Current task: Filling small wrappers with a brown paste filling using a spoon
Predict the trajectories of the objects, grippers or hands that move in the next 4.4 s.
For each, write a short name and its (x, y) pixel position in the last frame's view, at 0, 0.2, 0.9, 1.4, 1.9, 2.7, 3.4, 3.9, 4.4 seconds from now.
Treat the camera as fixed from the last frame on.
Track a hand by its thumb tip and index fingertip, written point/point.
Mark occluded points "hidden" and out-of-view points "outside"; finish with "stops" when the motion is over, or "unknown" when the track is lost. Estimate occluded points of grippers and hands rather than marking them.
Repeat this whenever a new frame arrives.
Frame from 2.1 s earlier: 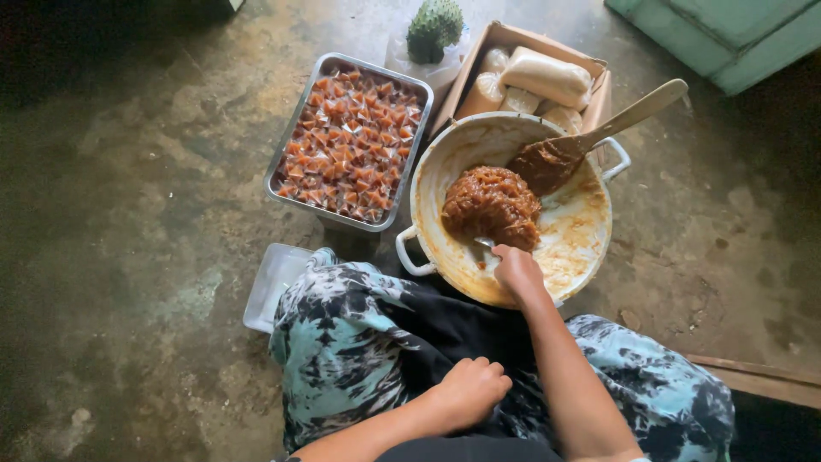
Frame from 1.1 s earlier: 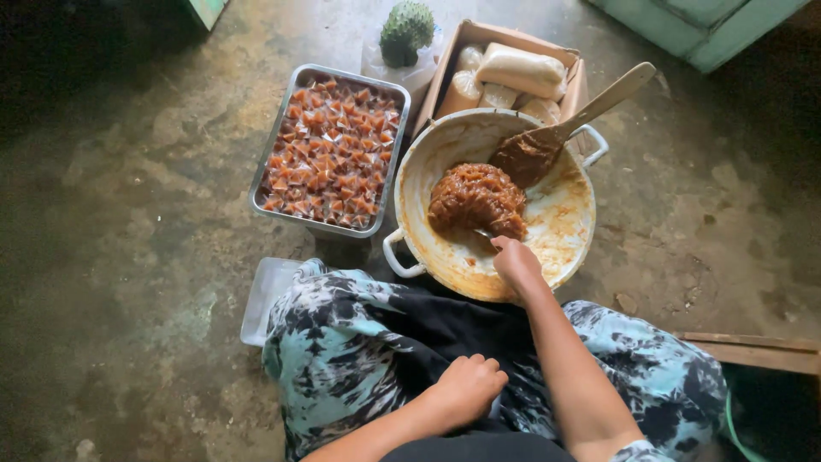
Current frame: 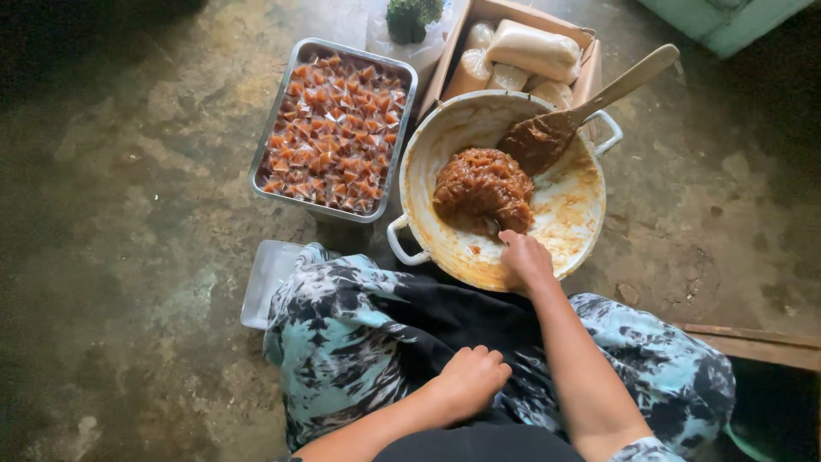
small metal spoon: (495, 230) (487, 236) (483, 229) (488, 231) (472, 239) (476, 246) (480, 241) (549, 266) (526, 272)
left hand: (485, 389)/(495, 379) (488, 389)/(497, 379) (491, 392)/(495, 381) (492, 382)/(497, 379) (492, 383)/(496, 382) (493, 382)/(504, 375) (480, 361)/(492, 356) (484, 283)/(499, 263) (500, 285)/(497, 241)
right hand: (513, 250)/(500, 235) (508, 250)/(493, 244) (503, 245)/(490, 234) (503, 254)/(491, 240) (493, 255)/(480, 245) (497, 256)/(483, 250) (506, 270)/(486, 247) (561, 306)/(552, 276) (545, 317)/(537, 293)

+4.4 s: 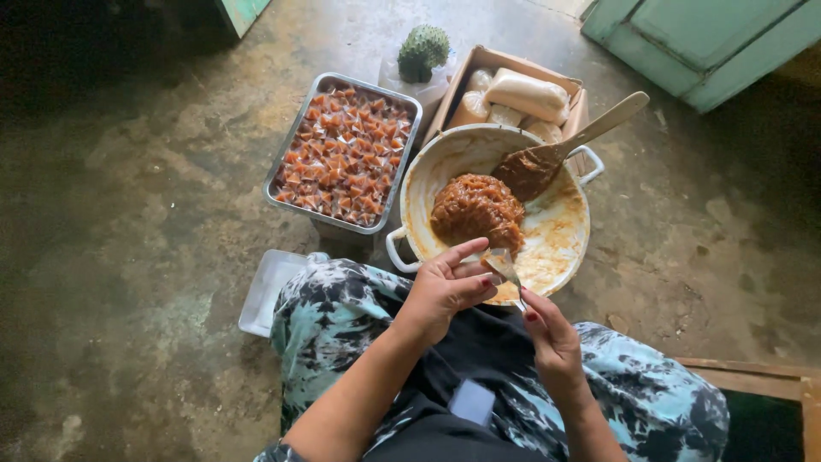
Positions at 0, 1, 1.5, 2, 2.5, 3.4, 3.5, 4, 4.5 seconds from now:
small metal spoon: (512, 276) (513, 298) (532, 281) (550, 266) (515, 274) stops
small clear plastic wrapper: (480, 264) (479, 271) (475, 269) (469, 264) (472, 265) (487, 281) (493, 276) stops
left hand: (486, 281)/(486, 244) (472, 295)/(477, 252) (468, 287)/(465, 248) (464, 280)/(457, 244) (458, 276)/(460, 247) (470, 282)/(480, 270) (475, 288)/(487, 259) (494, 289)/(495, 266) (495, 290)/(503, 266)
right hand: (529, 318)/(521, 296) (527, 327)/(518, 308) (545, 315)/(540, 292) (556, 301)/(557, 277) (520, 274)/(522, 272) (510, 286)/(493, 262) (516, 287)/(502, 262) (511, 289)/(508, 258) (516, 296)/(519, 291)

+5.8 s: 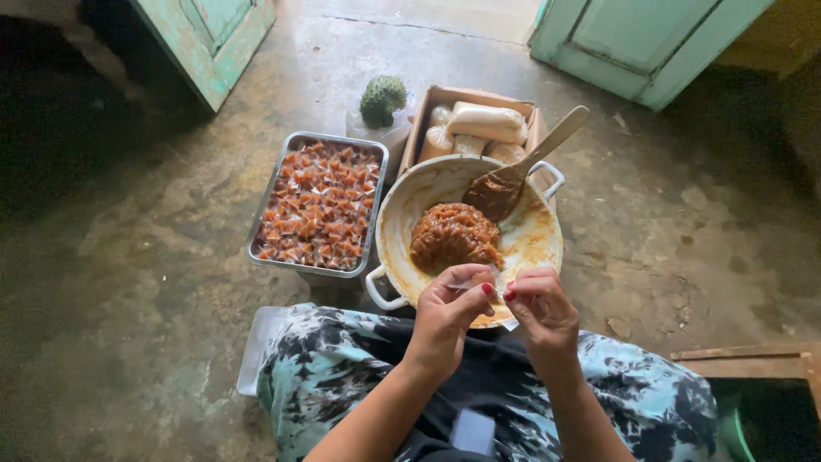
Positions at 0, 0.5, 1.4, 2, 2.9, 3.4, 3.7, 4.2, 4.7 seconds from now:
small clear plastic wrapper: (496, 286) (511, 301) (505, 295) (502, 302) (493, 289) (492, 283) (489, 283) (504, 284) (513, 291)
left hand: (487, 289)/(486, 271) (500, 302)/(500, 284) (494, 300)/(498, 285) (493, 302)/(499, 299) (483, 284)/(487, 275) (484, 283)/(488, 271) (483, 287)/(486, 273) (499, 289)/(504, 278) (501, 287)/(494, 256)
right hand: (507, 297)/(510, 293) (509, 303)/(500, 270) (526, 299)/(515, 285) (515, 296)/(514, 306) (500, 300)/(500, 277) (504, 291)/(503, 280) (499, 292)/(496, 287) (516, 291)/(512, 287) (529, 289)/(513, 279)

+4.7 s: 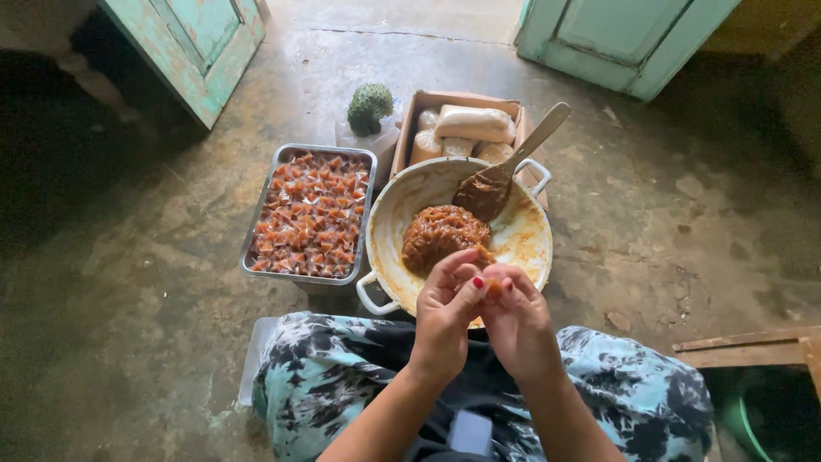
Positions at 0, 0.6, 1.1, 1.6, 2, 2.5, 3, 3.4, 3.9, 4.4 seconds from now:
small clear plastic wrapper: (493, 287) (491, 288) (488, 290) (492, 290) (491, 290) (478, 277) (480, 274) (488, 282) (430, 264) hidden
left hand: (480, 284)/(473, 254) (487, 296)/(488, 287) (477, 290)/(466, 261) (489, 298)/(488, 291) (490, 300)/(487, 293) (468, 278)/(472, 265) (468, 276)/(464, 256) (480, 286)/(482, 275) (418, 261)/(421, 253) (239, 222)/(265, 220)
right hand: (507, 284)/(492, 275) (503, 293)/(496, 294) (503, 285)/(486, 281) (502, 298)/(499, 297) (498, 300)/(497, 298) (490, 284)/(489, 269) (494, 282)/(487, 270) (499, 282)/(493, 276) (501, 280)/(495, 267) (511, 278)/(507, 266)

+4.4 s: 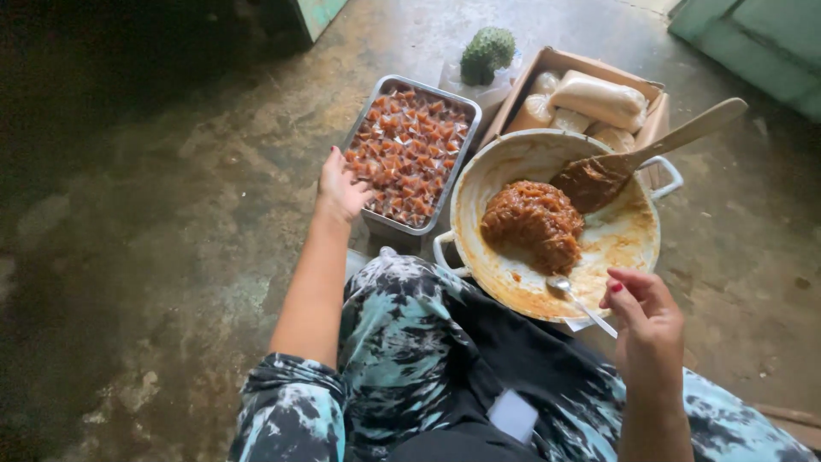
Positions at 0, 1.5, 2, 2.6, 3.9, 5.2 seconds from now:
small metal spoon: (580, 304) (522, 236) (520, 244) (527, 246) (538, 246) (534, 256)
left hand: (336, 148)/(357, 151) (505, 406)/(516, 402) (517, 402)/(517, 402) (517, 418)/(524, 410) (523, 414)/(567, 396) (523, 423)/(539, 420)
right hand: (615, 289)/(614, 274) (528, 270)/(525, 244) (531, 278)/(524, 251) (545, 276)/(530, 257) (553, 282)/(534, 259) (546, 286)/(534, 269)

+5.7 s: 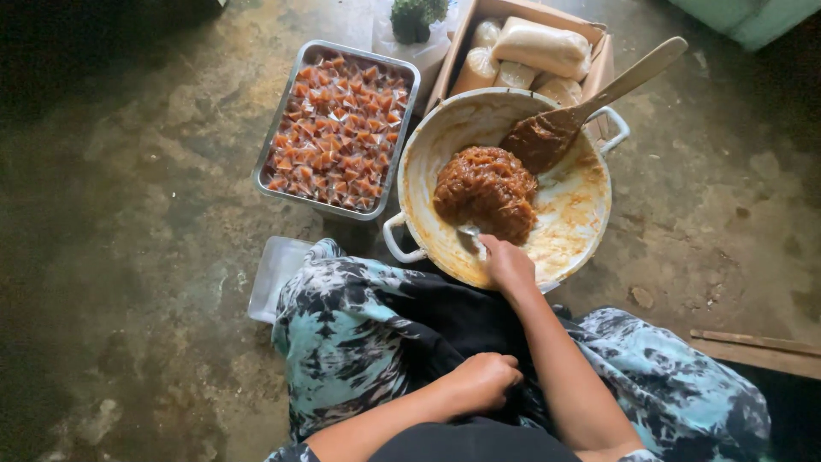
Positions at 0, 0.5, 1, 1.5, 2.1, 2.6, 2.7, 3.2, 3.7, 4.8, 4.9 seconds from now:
small metal spoon: (473, 236) (489, 229) (496, 225) (482, 237) (538, 225) (523, 258) (519, 259) (513, 272) (517, 273) (531, 247) (522, 261)
small clear plastic wrapper: hidden hidden hidden hidden (482, 269) (481, 253) (480, 252) (474, 255) stops
left hand: (495, 394)/(505, 389) (491, 393)/(502, 388) (488, 392)/(502, 387) (499, 385)/(517, 382) (469, 283)/(485, 261) (476, 274)/(476, 233) (478, 276)/(476, 234) (472, 282)/(473, 232) (467, 272)/(463, 231) (457, 274)/(450, 225) (457, 272)/(450, 227)
right hand: (490, 258)/(479, 238) (510, 253)/(495, 234) (514, 253)/(500, 230) (508, 252)/(491, 244) (552, 258)/(545, 226) (531, 304)/(532, 275) (525, 304)/(528, 276) (523, 308)/(521, 287) (529, 308)/(525, 284) (545, 270)/(539, 262) (531, 278)/(529, 267)

